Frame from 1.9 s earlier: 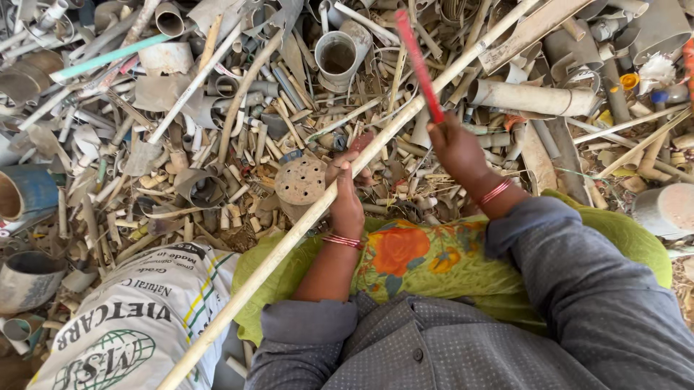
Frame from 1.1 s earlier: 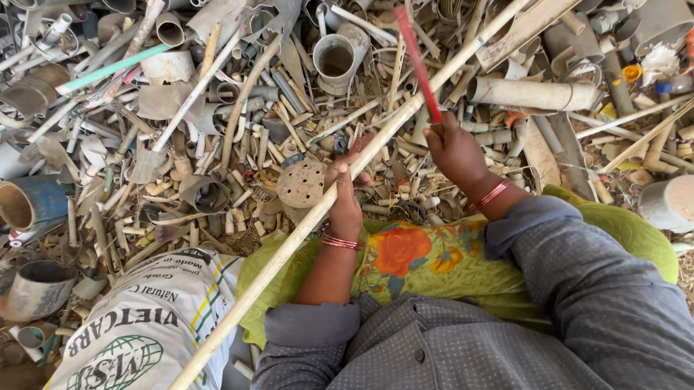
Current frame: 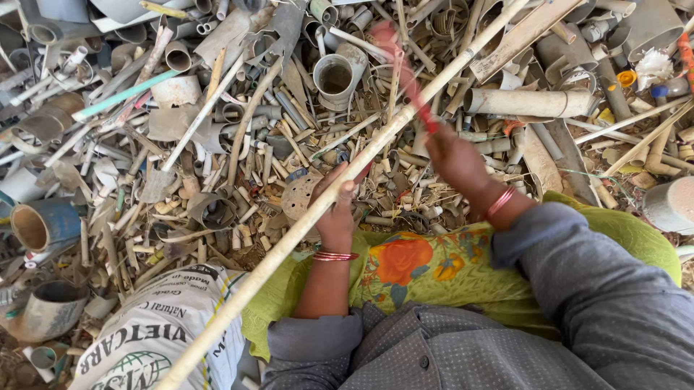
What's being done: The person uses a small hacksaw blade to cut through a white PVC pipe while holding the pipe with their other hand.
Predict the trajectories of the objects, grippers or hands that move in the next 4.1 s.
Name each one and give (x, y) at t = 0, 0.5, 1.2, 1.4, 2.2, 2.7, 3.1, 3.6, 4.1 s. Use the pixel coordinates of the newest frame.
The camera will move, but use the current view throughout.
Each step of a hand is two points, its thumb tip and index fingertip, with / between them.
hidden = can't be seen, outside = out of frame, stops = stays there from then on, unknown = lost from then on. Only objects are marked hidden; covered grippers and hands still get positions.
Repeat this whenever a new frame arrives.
long white PVC pipe: (339, 183) (336, 183) (336, 187) (337, 187) (341, 197) (342, 200) (339, 199) (339, 197) (333, 199)
red hacksaw blade with handle: (410, 83) (384, 102) (402, 85) (342, 165) (346, 157) (404, 86) (389, 94) (443, 53) (342, 165)
left hand: (351, 183)/(345, 163) (344, 177)/(340, 163) (345, 179)/(343, 165) (349, 178)/(350, 163) (357, 184)/(355, 155) (348, 183)/(354, 154) (346, 180)/(359, 153) (347, 182)/(360, 160) (341, 180)/(353, 156)
right hand: (420, 150)/(424, 137) (405, 168)/(412, 159) (411, 161)/(413, 149) (389, 200)/(391, 187) (396, 194)/(398, 182) (415, 156)/(416, 154) (413, 156)/(415, 152) (445, 117)/(449, 118) (395, 188)/(396, 169)

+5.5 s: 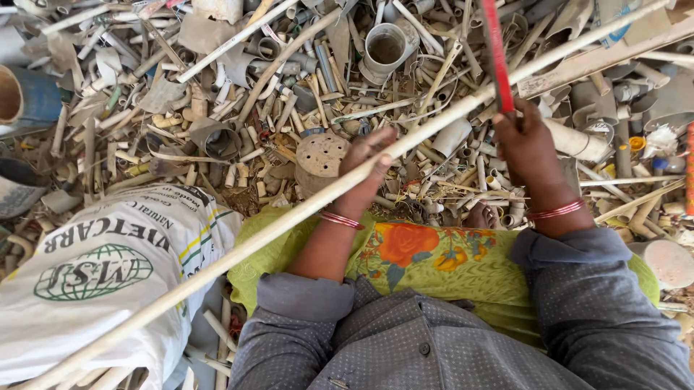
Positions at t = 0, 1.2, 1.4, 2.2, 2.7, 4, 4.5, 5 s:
long white PVC pipe: (345, 184) (359, 175) (378, 181) (376, 169) (380, 169) (411, 182) (383, 167) (348, 162)
red hacksaw blade with handle: (498, 56) (474, 63) (480, 70) (481, 68) (491, 64) (547, 56) (596, 52) (379, 140)
left hand: (389, 156)/(389, 132) (400, 152)/(395, 150) (421, 166)/(413, 152) (413, 153)/(411, 145) (415, 150)/(414, 145) (442, 188)/(437, 135) (387, 158)/(396, 153) (348, 141)/(358, 147)
right hand: (496, 121)/(500, 113) (467, 135)/(471, 127) (465, 144)/(476, 139) (468, 138)/(472, 136) (470, 136)/(471, 134) (521, 106)/(514, 110) (585, 81)/(559, 86) (420, 186)/(420, 171)

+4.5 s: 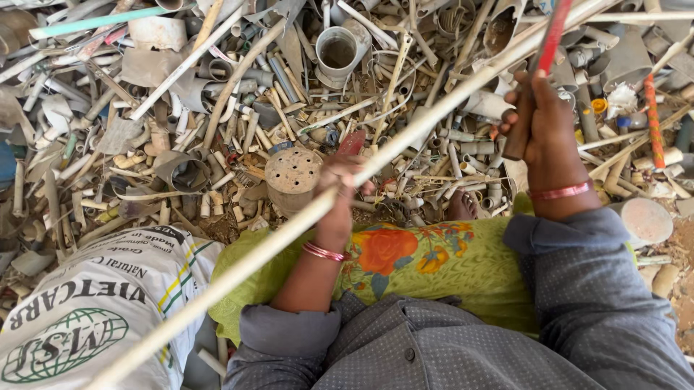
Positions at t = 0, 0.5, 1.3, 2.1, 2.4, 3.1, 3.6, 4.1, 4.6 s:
long white PVC pipe: (351, 184) (315, 182) (321, 180) (300, 178) (289, 137) (313, 161) (308, 160) (298, 157) (300, 159)
red hacksaw blade with handle: (550, 43) (345, 154) (461, 54) (404, 86) (430, 73) (425, 87) (461, 51) (461, 65) (478, 55)
left hand: (352, 178)/(361, 171) (313, 161)/(323, 165) (319, 164)/(328, 169) (309, 156)/(295, 136) (211, 153)/(219, 137) (175, 193)/(213, 180) (178, 190)/(216, 182) (187, 183)/(219, 181) (193, 184)/(224, 182)
right hand: (542, 74)/(518, 79) (393, 197)/(391, 181) (447, 126)/(447, 125) (430, 149)/(433, 143) (444, 132)/(448, 133) (415, 155)/(420, 150) (452, 127)/(460, 110) (449, 131)/(461, 108) (460, 129)/(474, 108)

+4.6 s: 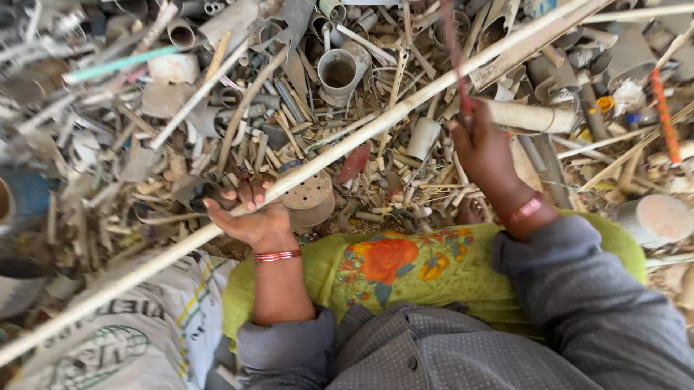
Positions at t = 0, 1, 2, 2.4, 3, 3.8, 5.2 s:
long white PVC pipe: (298, 174) (306, 180) (347, 182) (370, 200) (436, 200) (388, 214) (328, 217)
red hacksaw blade with handle: (457, 60) (440, 93) (553, 40) (580, 37) (665, 39) (633, 43) (566, 34)
left hand: (202, 206)/(229, 201) (204, 207)/(239, 206) (220, 233)/(255, 229) (371, 288)/(381, 269) (463, 205)/(467, 197) (391, 191)/(381, 173) (434, 288)/(425, 238)
right hand: (448, 131)/(460, 110) (444, 139)/(445, 129) (499, 84)/(489, 88) (514, 82)/(497, 73) (558, 93)/(540, 80) (525, 110)/(508, 95) (486, 95)/(475, 95)

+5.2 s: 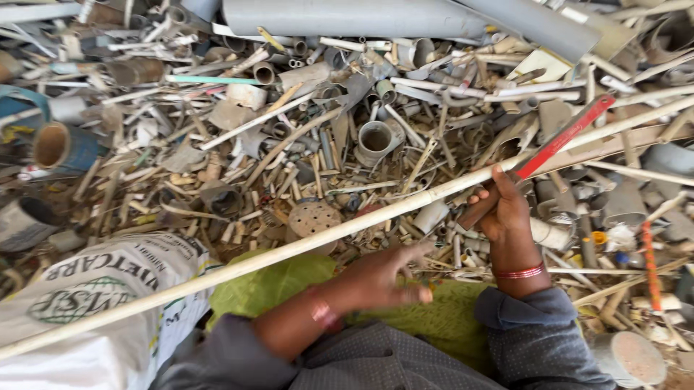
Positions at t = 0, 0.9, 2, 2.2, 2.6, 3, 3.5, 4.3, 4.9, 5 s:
long white PVC pipe: (345, 229) (324, 178) (341, 181) (349, 182) (352, 180) (361, 169) (360, 172) (376, 162) (374, 160) (366, 161)
red hacksaw blade with handle: (561, 141) (494, 134) (401, 178) (498, 139) (392, 181) (383, 183) (387, 176) (501, 133) (426, 170) (384, 177)
left hand: (427, 288)/(429, 249) (342, 163)/(349, 158) (360, 170)/(365, 164) (367, 174)/(369, 170) (365, 172)/(366, 165) (370, 168)/(369, 160) (362, 167)/(368, 167) (357, 188)/(359, 181) (303, 186)/(324, 201) (289, 174)/(310, 194)
right hand: (497, 168)/(489, 167) (478, 185)/(479, 180) (416, 209)/(413, 206) (478, 174)/(469, 177) (419, 208)/(417, 201) (408, 214)/(402, 208) (407, 209)/(411, 194) (486, 169)/(475, 173) (427, 196)/(420, 194) (405, 210)/(406, 197)

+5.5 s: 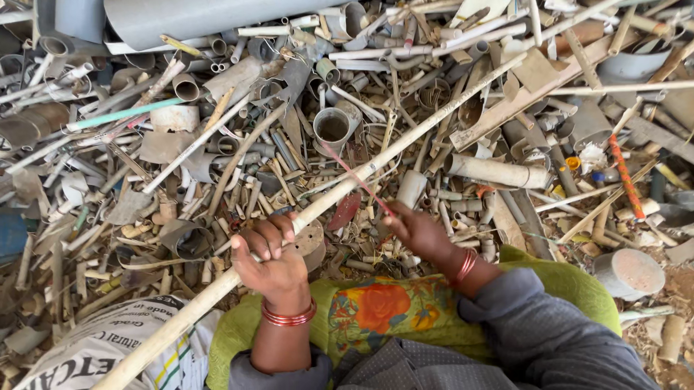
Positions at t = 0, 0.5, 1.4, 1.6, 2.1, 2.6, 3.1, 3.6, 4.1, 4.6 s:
long white PVC pipe: (314, 211) (316, 219) (322, 220) (319, 224) (327, 225) (349, 226) (358, 230) stops
red hacksaw blade with handle: (357, 180) (363, 176) (342, 212) (407, 154) (411, 131) (387, 156) (389, 144) (404, 132) (377, 156) (370, 165)
left hand: (235, 242)/(265, 258) (250, 240)/(277, 255) (262, 236)/(289, 250) (265, 237)/(291, 252) (283, 258)/(302, 263) (302, 286)/(322, 279) (315, 300)/(339, 285) (321, 292)/(337, 284) (307, 285)/(331, 281) (307, 276)/(334, 275)
right hand: (392, 221)/(391, 204) (400, 215)/(398, 202) (374, 248)/(371, 235) (411, 187)/(408, 189) (428, 175)/(413, 188) (421, 189)/(406, 208) (426, 181)/(427, 188) (430, 172)/(427, 182) (417, 192)/(417, 201) (412, 195)/(414, 201)

